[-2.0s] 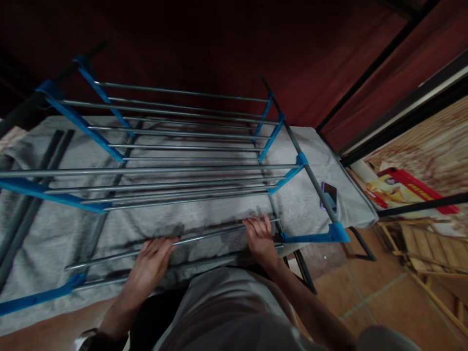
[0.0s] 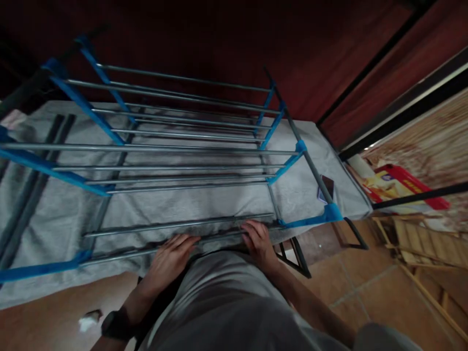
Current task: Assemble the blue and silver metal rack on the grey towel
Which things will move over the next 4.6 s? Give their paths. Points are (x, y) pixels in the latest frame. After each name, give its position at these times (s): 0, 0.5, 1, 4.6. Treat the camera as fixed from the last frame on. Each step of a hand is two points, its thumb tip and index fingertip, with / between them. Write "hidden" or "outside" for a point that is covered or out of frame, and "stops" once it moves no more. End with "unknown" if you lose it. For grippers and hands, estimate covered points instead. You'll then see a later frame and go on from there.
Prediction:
left hand: (192, 248)/(201, 240) (188, 249)/(202, 239) (187, 248)/(202, 239) (60, 287)/(51, 282)
right hand: (247, 236)/(241, 226) (282, 236)/(285, 231) (280, 230)/(280, 223) (282, 239)/(282, 239)

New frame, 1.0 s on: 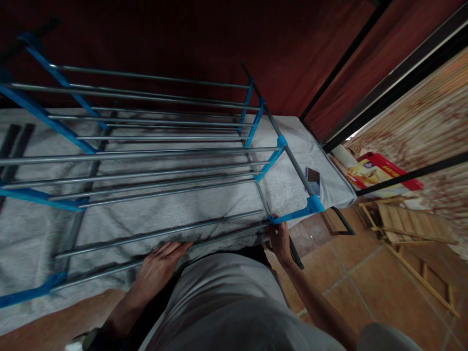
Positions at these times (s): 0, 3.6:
left hand: (176, 256)/(192, 244) (28, 318)/(18, 314)
right hand: (271, 226)/(271, 220) (273, 235)/(273, 235)

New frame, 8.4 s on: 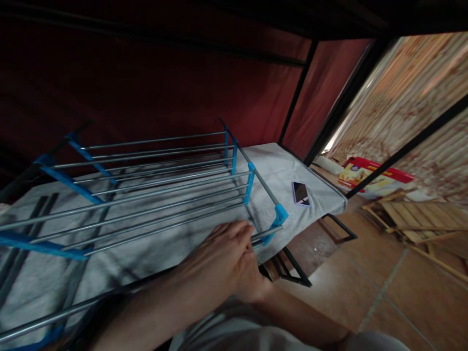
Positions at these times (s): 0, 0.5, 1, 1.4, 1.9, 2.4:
silver metal rod: (135, 286) (139, 284) (143, 282) (145, 281) (143, 277) (155, 269)
right hand: (213, 264)/(208, 252) (216, 269)/(206, 263) (281, 261)/(274, 268) (283, 214)/(278, 205) (285, 212)/(277, 206) (291, 216)/(279, 206)

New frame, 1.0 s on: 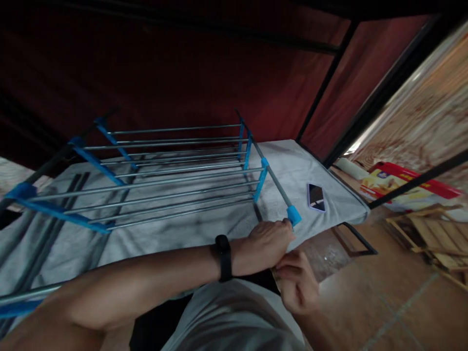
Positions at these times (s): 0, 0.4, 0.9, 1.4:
blue and silver metal rack: (183, 190) (178, 196) (176, 197) (181, 195)
silver metal rod: (147, 267) (150, 266) (149, 262) (160, 256)
right hand: (286, 269)/(277, 275) (293, 218)/(288, 208) (295, 216)/(287, 209) (302, 221)/(289, 209)

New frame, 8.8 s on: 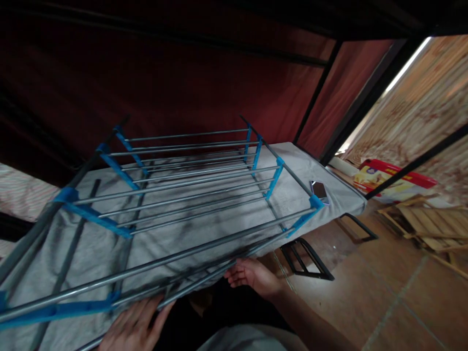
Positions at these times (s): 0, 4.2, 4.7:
silver metal rod: (194, 286) (196, 271) (197, 270)
right hand: (237, 262)/(230, 273) (217, 271)/(209, 263) (216, 270)/(210, 262)

